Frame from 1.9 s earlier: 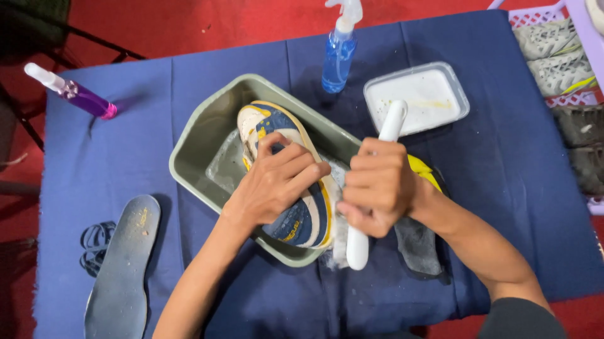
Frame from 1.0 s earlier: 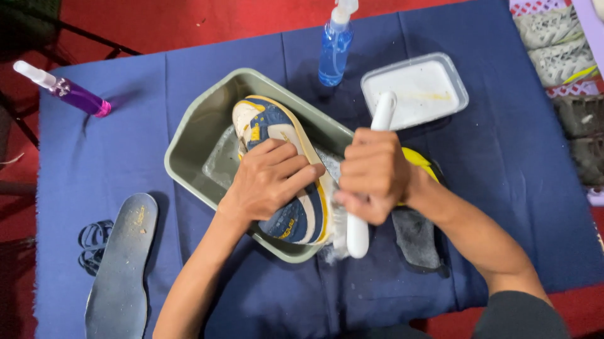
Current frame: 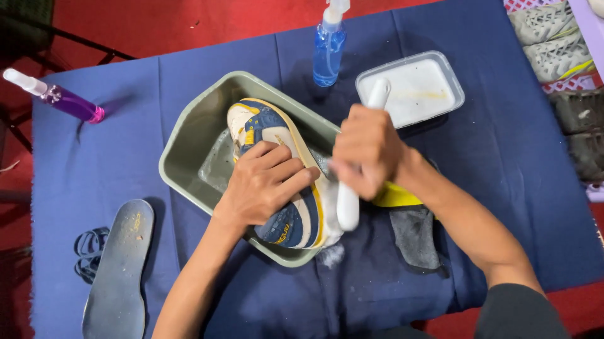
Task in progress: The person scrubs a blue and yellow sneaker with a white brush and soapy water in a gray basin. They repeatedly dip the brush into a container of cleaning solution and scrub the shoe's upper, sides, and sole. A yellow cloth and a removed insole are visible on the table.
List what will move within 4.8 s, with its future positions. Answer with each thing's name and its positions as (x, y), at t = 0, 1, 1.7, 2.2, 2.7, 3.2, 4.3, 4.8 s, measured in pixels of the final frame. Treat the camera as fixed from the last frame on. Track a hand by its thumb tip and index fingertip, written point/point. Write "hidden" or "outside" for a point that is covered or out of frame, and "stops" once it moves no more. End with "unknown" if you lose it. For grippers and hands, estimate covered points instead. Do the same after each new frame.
white scrub brush: (361, 155) (361, 180) (362, 149) (360, 181) (363, 173) (370, 157) (378, 149) (366, 164)
left hand: (320, 171)/(300, 183) (318, 174)/(301, 182) (320, 173)/(301, 185) (320, 173)/(301, 183) (319, 172)/(302, 182) (309, 187)/(302, 181) (305, 181)/(310, 173) (307, 182)/(309, 173)
right hand: (329, 167)/(356, 169) (327, 194)/(355, 192) (328, 170)/(353, 171) (326, 194)/(352, 192) (327, 187)/(356, 185) (330, 175)/(364, 176) (335, 183)/(362, 180) (329, 188)/(359, 185)

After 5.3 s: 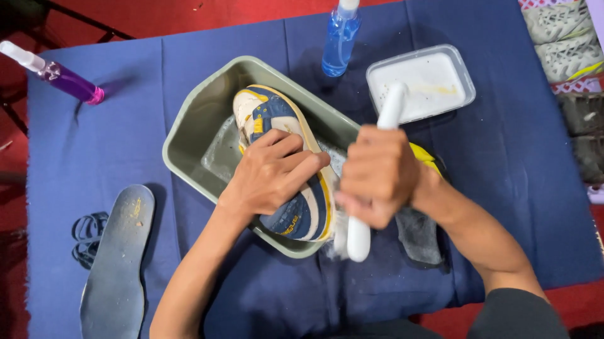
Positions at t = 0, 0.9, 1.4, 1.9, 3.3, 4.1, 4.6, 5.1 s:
white scrub brush: (374, 173) (375, 171) (379, 182) (381, 163) (368, 161) (374, 152) (384, 139) (386, 152)
left hand: (317, 173)/(320, 165) (318, 171)/(318, 169) (315, 179)/(314, 171) (318, 180)/(311, 174) (321, 175)/(310, 176) stops
right hand: (333, 189)/(363, 190) (334, 190)/(366, 190) (338, 199)/(369, 196) (345, 183)/(374, 183) (336, 165)/(361, 168) (337, 163)/(365, 166) (339, 164)/(369, 166) (336, 176)/(367, 178)

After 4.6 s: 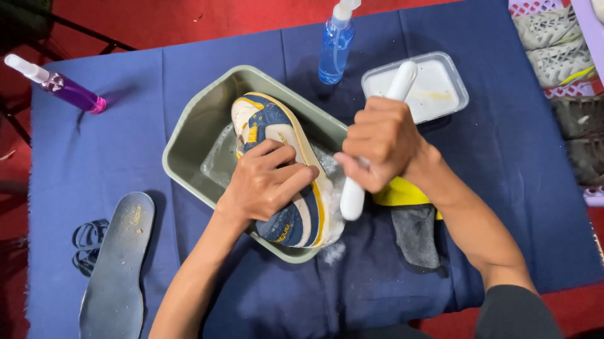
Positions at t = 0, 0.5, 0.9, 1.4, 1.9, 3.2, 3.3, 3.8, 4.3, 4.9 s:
white scrub brush: (377, 141) (379, 154) (379, 158) (383, 132) (374, 150) (372, 172) (375, 161) (375, 169) (373, 173) (371, 176)
left hand: (313, 185)/(303, 182) (313, 181)/(304, 181) (313, 183)/(303, 182) (312, 183)/(304, 181) (312, 178)/(304, 181) (309, 181)/(303, 181) (310, 178)/(302, 181) (311, 179)/(305, 180) (307, 173)/(304, 180) (312, 177)/(302, 182)
right hand: (334, 167)/(363, 168) (330, 179)/(361, 180) (333, 174)/(363, 178) (335, 158)/(364, 162) (329, 174)/(361, 175) (333, 184)/(360, 184) (331, 185)/(360, 184) (330, 187)/(360, 188) (331, 180)/(361, 184) (327, 191)/(358, 190)

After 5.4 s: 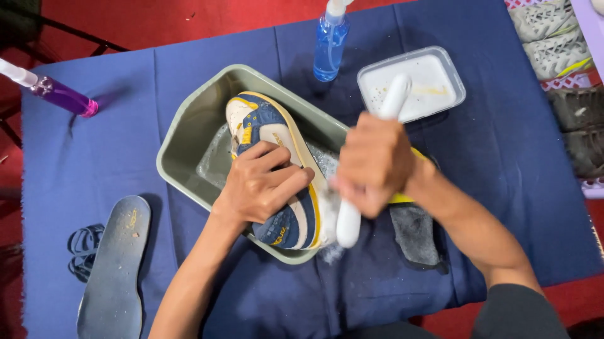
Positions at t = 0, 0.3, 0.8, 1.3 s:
white scrub brush: (371, 161) (375, 171) (368, 147) (370, 143)
left hand: (307, 176)/(302, 179) (307, 173)/(302, 179) (307, 174)/(302, 180) (295, 169)/(299, 177)

